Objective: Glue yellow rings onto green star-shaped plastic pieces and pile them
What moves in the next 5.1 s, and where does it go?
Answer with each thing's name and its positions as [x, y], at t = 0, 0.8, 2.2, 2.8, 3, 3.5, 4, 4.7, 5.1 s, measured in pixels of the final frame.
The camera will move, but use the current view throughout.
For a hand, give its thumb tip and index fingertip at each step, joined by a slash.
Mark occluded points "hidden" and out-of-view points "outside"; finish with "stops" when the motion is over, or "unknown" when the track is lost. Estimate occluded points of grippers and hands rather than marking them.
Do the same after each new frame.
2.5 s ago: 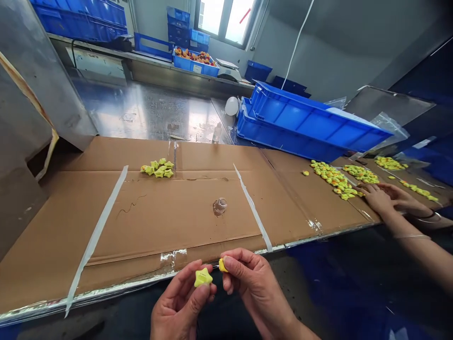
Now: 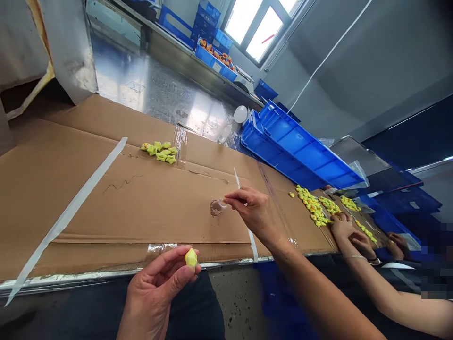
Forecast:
green plastic star: [191, 258] [191, 258] [205, 257] [206, 257] [207, 256] [207, 254] [207, 254] [209, 254] [210, 261]
yellow plastic ring: [226, 200] [225, 201] [243, 205] [227, 201] [227, 201] [236, 198] [230, 202] [244, 201] [235, 240]
left hand: [195, 262]/[189, 248] [194, 263]/[188, 247] [215, 260]/[204, 248] [216, 260]/[206, 249] [212, 262]/[205, 249] [216, 258]/[207, 245] [217, 257]/[207, 247] [218, 257]/[209, 245] [218, 264]/[207, 247]
right hand: [227, 196]/[225, 201] [226, 197]/[224, 201] [243, 199]/[243, 201] [226, 197]/[226, 200] [226, 197]/[226, 201] [234, 195]/[235, 197] [231, 195]/[231, 199] [246, 195]/[246, 197] [235, 234]/[237, 231]

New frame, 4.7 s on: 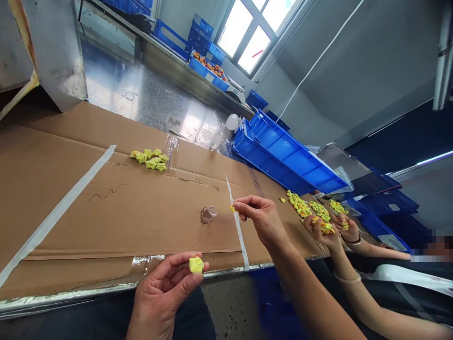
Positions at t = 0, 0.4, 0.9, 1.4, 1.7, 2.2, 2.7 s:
green plastic star: [196, 265] [195, 274] [196, 280] [195, 280] [195, 281] [194, 289] [191, 295]
yellow plastic ring: [233, 209] [220, 251] [206, 265] [203, 268] [202, 272] [201, 282] [197, 281]
left hand: [205, 268]/[196, 256] [203, 276]/[193, 258] [204, 283]/[196, 263] [201, 285]/[196, 263] [202, 286]/[195, 265] [202, 296]/[194, 273] [192, 301]/[192, 274]
right hand: [234, 203]/[235, 205] [221, 244]/[222, 241] [207, 259]/[208, 255] [203, 265]/[205, 261] [203, 268]/[202, 270] [202, 280]/[198, 278] [226, 264]/[217, 263]

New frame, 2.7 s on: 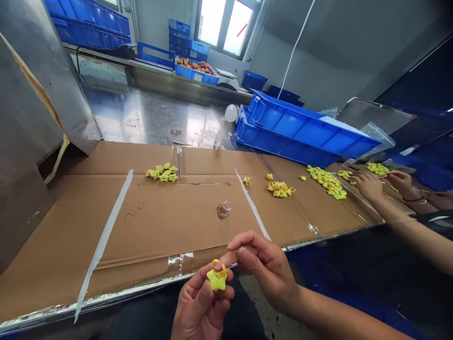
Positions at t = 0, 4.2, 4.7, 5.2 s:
green plastic star: hidden hidden [179, 222] [201, 280]
yellow plastic ring: hidden [280, 275] [268, 261] [213, 278]
left hand: [217, 284]/[215, 263] [182, 167]/[176, 168] [180, 224]/[172, 214] [203, 273]/[197, 261]
right hand: [239, 250]/[232, 250] [275, 277]/[274, 274] [265, 257]/[264, 255] [210, 276]/[208, 277]

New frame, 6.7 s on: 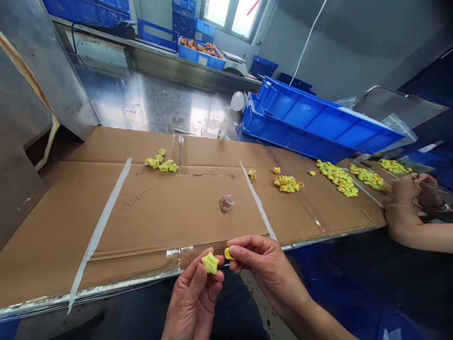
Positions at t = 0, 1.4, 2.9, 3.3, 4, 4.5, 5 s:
yellow plastic ring: [229, 253] [229, 260] [240, 202] [234, 195] [232, 197] [232, 198] [237, 198]
left hand: [212, 264]/[209, 251] [225, 277]/[216, 258] [219, 270]/[206, 254] [217, 270]/[206, 254] [214, 270]/[207, 254] [212, 269]/[207, 255] [213, 266]/[207, 253]
right hand: [230, 249]/[227, 247] [226, 257]/[226, 256] [240, 198]/[240, 200] [234, 192]/[233, 196] [232, 195]/[230, 197] [231, 194]/[230, 198] [238, 192]/[236, 194]

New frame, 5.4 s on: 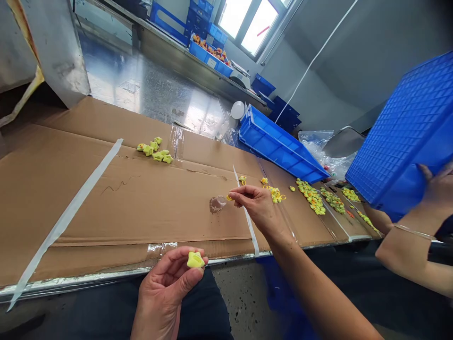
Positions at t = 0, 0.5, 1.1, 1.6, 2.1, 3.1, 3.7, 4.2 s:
green plastic star: [195, 261] [195, 262] [202, 270] [198, 274] [198, 272] [202, 286] [200, 283] [197, 287]
yellow plastic ring: [230, 197] [233, 201] [228, 252] [210, 266] [206, 265] [205, 275] [203, 265] [206, 275]
left hand: [204, 262]/[194, 251] [201, 265]/[193, 252] [211, 280]/[195, 256] [210, 282]/[190, 266] [211, 280]/[190, 265] [214, 298]/[196, 280] [205, 284]/[202, 266] [199, 293]/[200, 267]
right hand: [230, 191]/[229, 194] [232, 196]/[233, 198] [229, 249]/[230, 246] [209, 263]/[208, 261] [206, 261]/[203, 259] [210, 273]/[204, 278] [232, 262]/[223, 253] [238, 286]/[223, 284]

